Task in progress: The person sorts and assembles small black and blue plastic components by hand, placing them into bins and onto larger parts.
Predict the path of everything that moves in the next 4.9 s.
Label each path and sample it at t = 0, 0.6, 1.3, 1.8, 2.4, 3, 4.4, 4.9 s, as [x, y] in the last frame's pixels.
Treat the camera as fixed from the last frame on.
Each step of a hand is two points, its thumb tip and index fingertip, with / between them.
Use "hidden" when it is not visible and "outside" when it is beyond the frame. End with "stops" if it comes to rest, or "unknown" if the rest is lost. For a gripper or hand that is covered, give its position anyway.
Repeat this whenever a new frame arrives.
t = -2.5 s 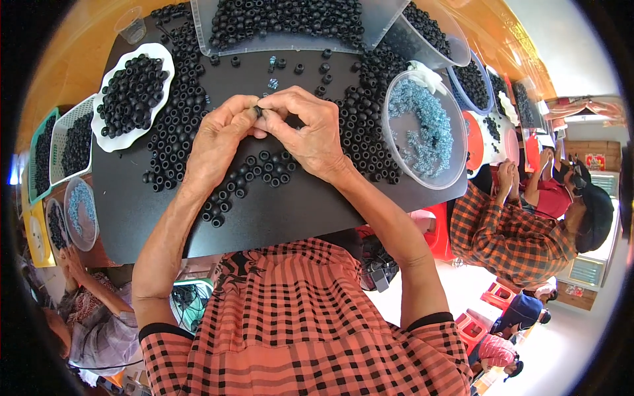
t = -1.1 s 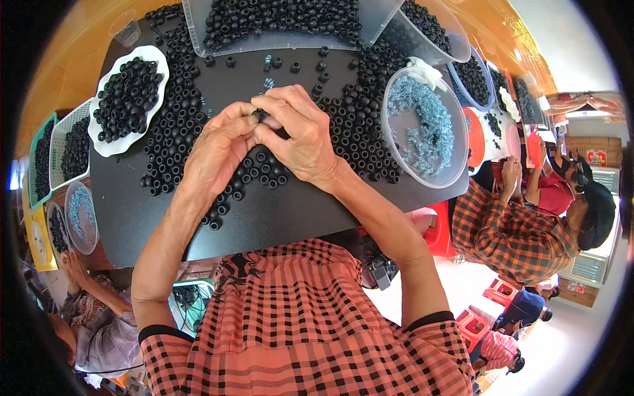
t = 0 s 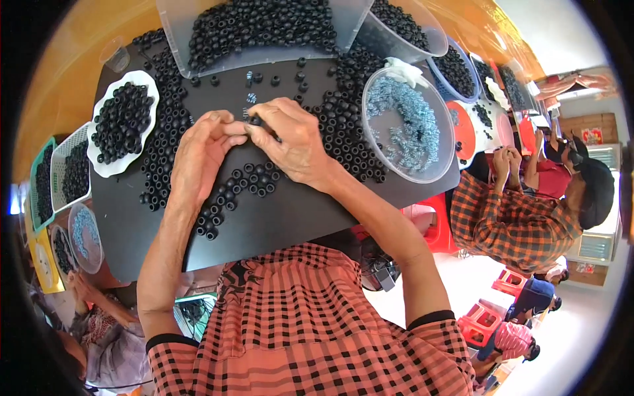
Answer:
black plastic bead: [258, 77] [258, 77] [244, 84] [229, 118] [231, 116] [219, 115] [184, 98] [164, 94]
left hand: [208, 114]/[227, 114] [173, 100]/[193, 94] [202, 111]/[216, 105] [219, 116]/[229, 108] [225, 119]/[234, 110] [213, 119]/[221, 112] [177, 105]/[184, 94] [159, 100]/[166, 90]
right hand: [253, 129]/[253, 114] [353, 26]/[358, 20] [251, 94]/[248, 80] [239, 120]/[235, 108] [248, 120]/[242, 107] [276, 104]/[272, 98] [285, 84]/[279, 79] [253, 83]/[248, 80]

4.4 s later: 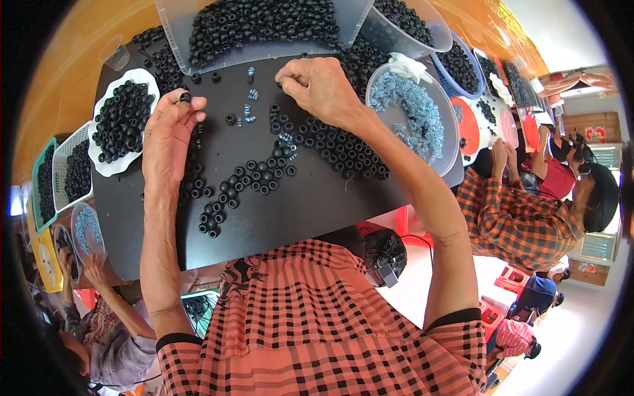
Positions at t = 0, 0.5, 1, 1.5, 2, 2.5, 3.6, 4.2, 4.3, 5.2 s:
black plastic bead: [185, 97] [166, 93] [152, 90] [146, 89] [144, 90] [148, 88] [187, 93] [226, 115] [226, 116] [275, 152]
left hand: [179, 105]/[186, 93] [161, 100]/[168, 89] [147, 97]/[156, 87] [140, 96]/[150, 86] [140, 96]/[149, 87] [144, 95]/[153, 85] [184, 96]/[193, 90] [222, 121]/[228, 114] [222, 121]/[229, 113] [268, 158]/[276, 150]
right hand: [287, 82]/[282, 76] [255, 81]/[250, 78] [227, 77]/[208, 73] [230, 77]/[216, 74] [209, 86]/[196, 86] [215, 94]/[205, 95] [229, 99]/[218, 96] [238, 112]/[230, 107] [238, 114]/[229, 109] [236, 88]/[234, 84]

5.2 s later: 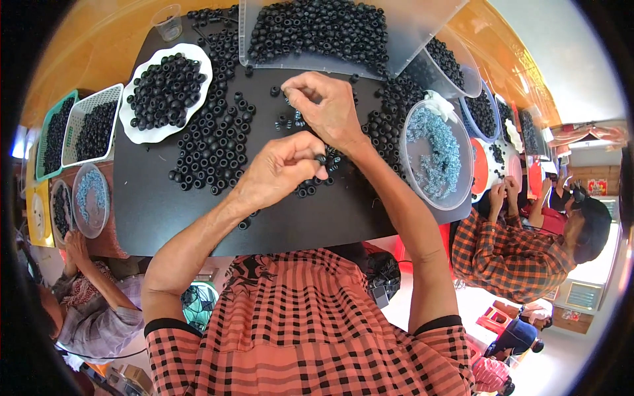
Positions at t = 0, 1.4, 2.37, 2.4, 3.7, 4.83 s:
black plastic bead: [320, 159] [295, 130] [280, 119] [280, 119] [296, 133] [284, 124]
left hand: [311, 164]/[320, 157] [287, 136]/[297, 128] [276, 119]/[284, 120] [276, 119]/[284, 120] [289, 137]/[298, 130] [280, 127]/[287, 125]
right hand: [292, 91]/[290, 87] [275, 62]/[270, 47] [361, 61]/[355, 55] [362, 64]/[356, 57] [275, 78]/[269, 73] [297, 125]/[291, 119]

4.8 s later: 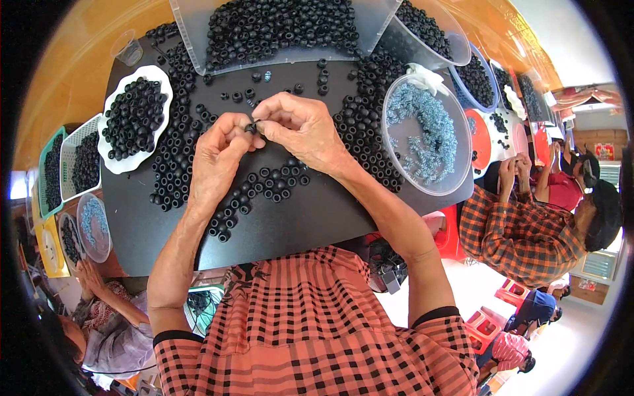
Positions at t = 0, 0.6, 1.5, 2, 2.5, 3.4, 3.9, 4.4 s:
right hand: [264, 127]/[256, 122] [262, 127]/[259, 122] [264, 126]/[258, 116] [261, 142]/[257, 118] [263, 142]/[255, 126] [268, 133]/[259, 123] stops

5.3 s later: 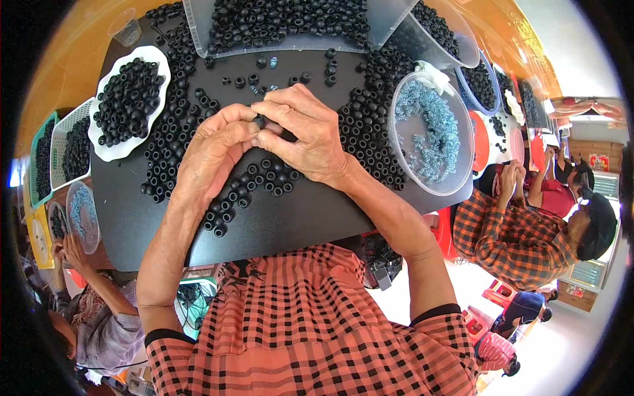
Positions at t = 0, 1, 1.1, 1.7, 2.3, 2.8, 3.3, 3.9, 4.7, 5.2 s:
black plastic bead: [260, 122] [273, 96] [274, 95] hidden hidden hidden hidden hidden hidden hidden
black plastic bead: [240, 82] [240, 82] [240, 82] [240, 82] [243, 75] [248, 106] [255, 116] [276, 132] [232, 98] [244, 105]
left hand: [249, 124]/[257, 117] [231, 106]/[246, 104] [231, 108]/[247, 106] [276, 139]/[288, 143] [251, 119]/[262, 121] [244, 109]/[255, 97] [250, 121]/[261, 116] [270, 137]/[280, 128] [229, 100]/[240, 96] [239, 108]/[250, 106]
right hand: [264, 132]/[258, 108] [277, 103]/[279, 87] [277, 103]/[281, 87] [367, 27]/[365, 16] [251, 85]/[249, 71] [260, 115]/[253, 97] [315, 73]/[313, 67] [265, 76]/[262, 68] [267, 91]/[261, 85] [264, 89]/[257, 87]

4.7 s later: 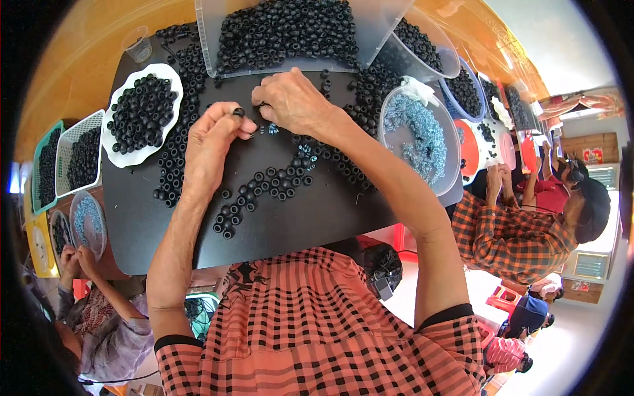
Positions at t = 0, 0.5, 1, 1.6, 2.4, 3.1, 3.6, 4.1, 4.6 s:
black plastic bead: [239, 113] [249, 120] [238, 111] [210, 98] [212, 99] [242, 115] [238, 115] [202, 92] [245, 117]
left hand: [235, 116]/[245, 112] [244, 123]/[254, 122] [234, 113]/[242, 111] [207, 102]/[216, 96] [208, 102]/[217, 95] [238, 117]/[248, 113] [233, 114]/[241, 110] [197, 98]/[205, 88] [241, 119]/[249, 116]
right hand: [268, 109]/[262, 104] [266, 106]/[259, 104] [274, 99]/[267, 98] [243, 107]/[236, 99] [245, 110]/[242, 104] [242, 104]/[239, 103] [246, 108]/[239, 107] [235, 132]/[235, 126] [267, 107]/[259, 107]

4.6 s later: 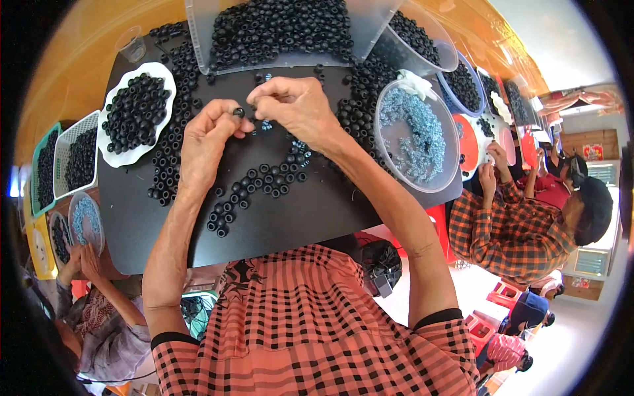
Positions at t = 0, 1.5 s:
black plastic bead: [239, 113] [249, 120]
left hand: [235, 116]/[243, 112] [247, 127]/[253, 124]
right hand: [261, 102]/[253, 103] [259, 118]/[254, 114]

